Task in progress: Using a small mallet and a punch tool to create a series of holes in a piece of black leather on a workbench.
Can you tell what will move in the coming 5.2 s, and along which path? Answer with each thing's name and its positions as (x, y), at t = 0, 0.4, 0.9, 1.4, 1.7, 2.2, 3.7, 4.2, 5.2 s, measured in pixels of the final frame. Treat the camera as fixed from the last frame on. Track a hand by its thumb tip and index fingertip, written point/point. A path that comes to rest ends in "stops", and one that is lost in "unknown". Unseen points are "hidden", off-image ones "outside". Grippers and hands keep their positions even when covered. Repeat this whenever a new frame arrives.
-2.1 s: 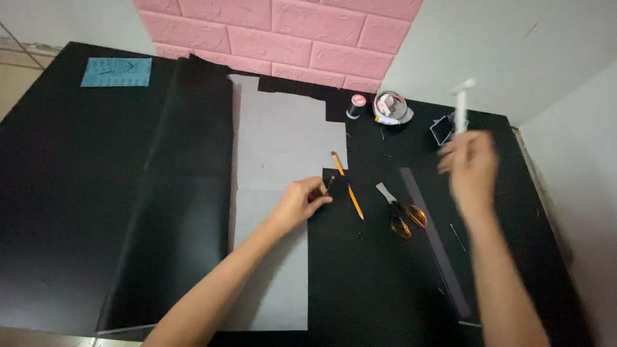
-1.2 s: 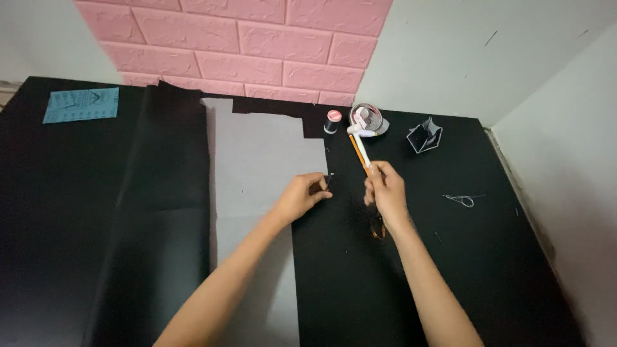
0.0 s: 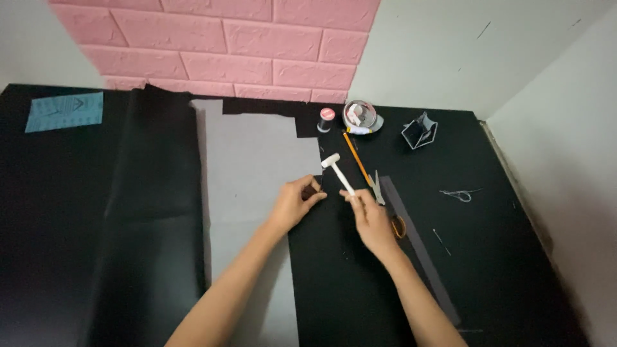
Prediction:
small white mallet: (341, 176) (345, 186) (345, 181) (344, 182) (341, 185) (337, 189) (341, 187) (329, 194) (329, 193)
thin metal punch tool: (320, 183) (321, 186) (324, 185) (323, 185) (323, 185) (322, 186) (312, 187) stops
small black leather piece: (313, 190) (313, 190) (313, 190) (313, 190) (313, 190) (313, 190) (305, 192) stops
left hand: (324, 195)/(317, 193) (325, 197)/(318, 194) (325, 199)/(318, 198) (325, 198)/(318, 198) (325, 198)/(317, 197) (325, 198)/(318, 197) (313, 201)/(307, 196) stops
right hand: (351, 197)/(346, 202) (360, 215)/(353, 213) (350, 216)/(346, 212) (353, 217)/(347, 211) (350, 217)/(345, 210) (347, 219)/(341, 212) (353, 213)/(346, 210) (341, 220)/(338, 220) (343, 219)/(338, 216)

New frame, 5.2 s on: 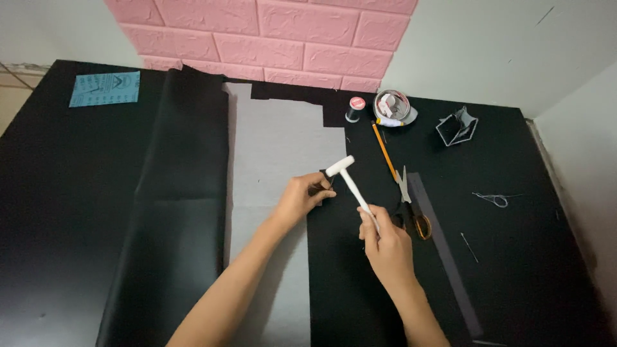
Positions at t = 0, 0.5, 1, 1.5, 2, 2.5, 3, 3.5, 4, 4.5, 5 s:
small white mallet: (353, 187) (349, 190) (350, 188) (369, 183) (406, 202) (363, 206) (364, 212) (366, 208) (374, 204) stops
thin metal punch tool: (332, 182) (332, 184) (333, 183) (333, 183) (341, 187) (337, 193) (336, 189) (337, 188) (343, 189) stops
small black leather piece: (323, 185) (322, 186) (322, 185) (323, 185) (330, 191) (330, 195) (331, 192) stops
left hand: (334, 196)/(328, 192) (335, 196)/(325, 195) (335, 196)/(327, 195) (336, 195)/(327, 194) (342, 200)/(335, 197) (338, 208)/(337, 198) (334, 199)/(336, 193) stops
right hand: (365, 216)/(360, 212) (359, 223)/(354, 216) (359, 223)/(355, 215) (369, 221)/(365, 209) (411, 189)/(411, 193) (336, 188)/(340, 194) (339, 195)/(340, 197) (338, 192)/(342, 196) (344, 185)/(343, 190) (349, 190)/(351, 196) (351, 192)/(352, 197)

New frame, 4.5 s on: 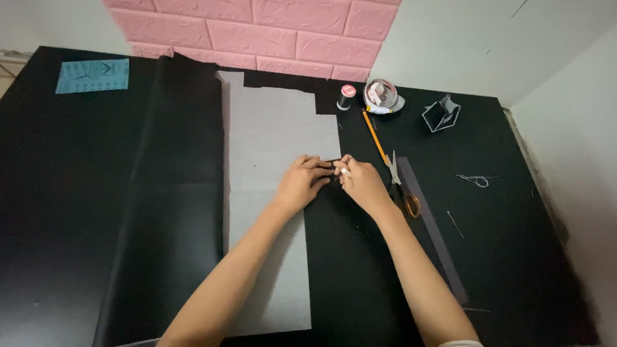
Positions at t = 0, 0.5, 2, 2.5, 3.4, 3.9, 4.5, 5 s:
small white mallet: (364, 183) (365, 184) (416, 179) (384, 152) (349, 166) (359, 162) (360, 161) (353, 167)
left hand: (329, 180)/(329, 174) (331, 179)/(331, 175) (343, 175)/(343, 170) (334, 169)/(334, 164) (334, 174)/(330, 170) stops
right hand: (343, 171)/(344, 177) (344, 174)/(345, 178) (463, 143)/(431, 168) (378, 175)/(375, 166) (350, 190)/(354, 197) (361, 187)/(360, 198) (363, 187)/(360, 193) (358, 188)/(354, 196)

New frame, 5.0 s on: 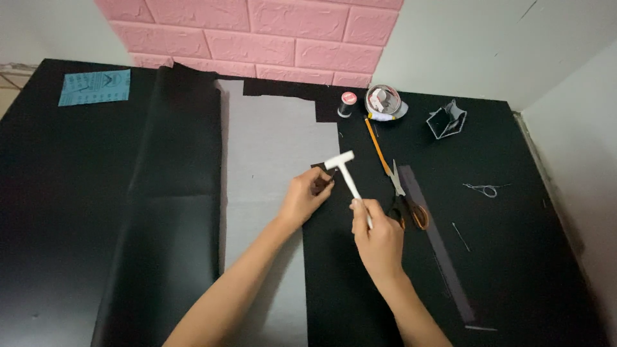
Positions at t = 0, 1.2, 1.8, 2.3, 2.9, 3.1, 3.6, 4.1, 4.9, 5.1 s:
small white mallet: (350, 181) (359, 175) (411, 203) (375, 208) (377, 199) (366, 213) (375, 202) (373, 206) (372, 186) (373, 184)
thin metal punch tool: (332, 176) (332, 176) (337, 176) (338, 181) (341, 188) (335, 184) (350, 179) (344, 182) (339, 170) (340, 167)
left hand: (331, 186)/(328, 181) (331, 186)/(328, 182) (336, 191)/(333, 188) (324, 194)/(334, 187) (329, 191)/(335, 182) (329, 192)/(335, 183) (330, 190)/(335, 183) (329, 191)/(336, 184) (332, 180)/(331, 165) (333, 184)/(329, 168)
right hand: (355, 203)/(352, 211) (368, 202)/(360, 202) (425, 172)/(408, 189) (336, 186)/(339, 190) (346, 176)/(347, 184) (333, 185)/(334, 189) (350, 173)/(351, 181) (344, 179)/(348, 184) (340, 180)/(337, 167) (340, 177)/(341, 171)

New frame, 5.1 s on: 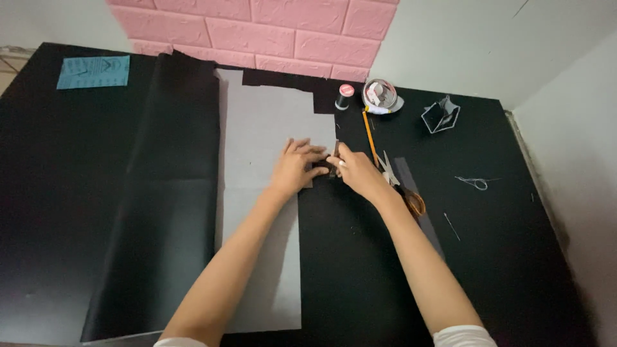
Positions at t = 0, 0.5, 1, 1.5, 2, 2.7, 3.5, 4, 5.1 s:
small white mallet: (367, 172) (369, 176) (368, 176) (369, 177) (368, 180) (400, 187) (369, 159) (357, 158) (357, 159)
left hand: (328, 172)/(325, 157) (324, 171)/(324, 156) (324, 173)/(323, 158) (325, 172)/(323, 158) (328, 157)/(337, 145) (345, 164)/(345, 157) (341, 173)/(335, 169) stops
right hand: (335, 164)/(336, 159) (331, 161)/(340, 164) (333, 162)/(340, 164) (336, 167)/(339, 168) (336, 168)/(338, 163) (366, 164)/(369, 165) (375, 177)/(372, 171) (373, 180)/(370, 169) (365, 182)/(368, 188)

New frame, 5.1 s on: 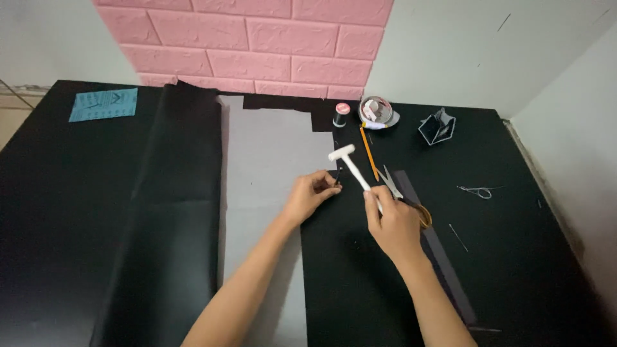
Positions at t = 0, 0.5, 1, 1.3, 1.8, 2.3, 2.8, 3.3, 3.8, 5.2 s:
small white mallet: (356, 173) (351, 178) (361, 167) (362, 167) (371, 169) (359, 177) stops
right hand: (365, 195)/(369, 201) (361, 197)/(363, 202) (376, 193)/(371, 203) (377, 193)/(371, 209) (380, 198)/(376, 213) (369, 198)/(366, 219) stops

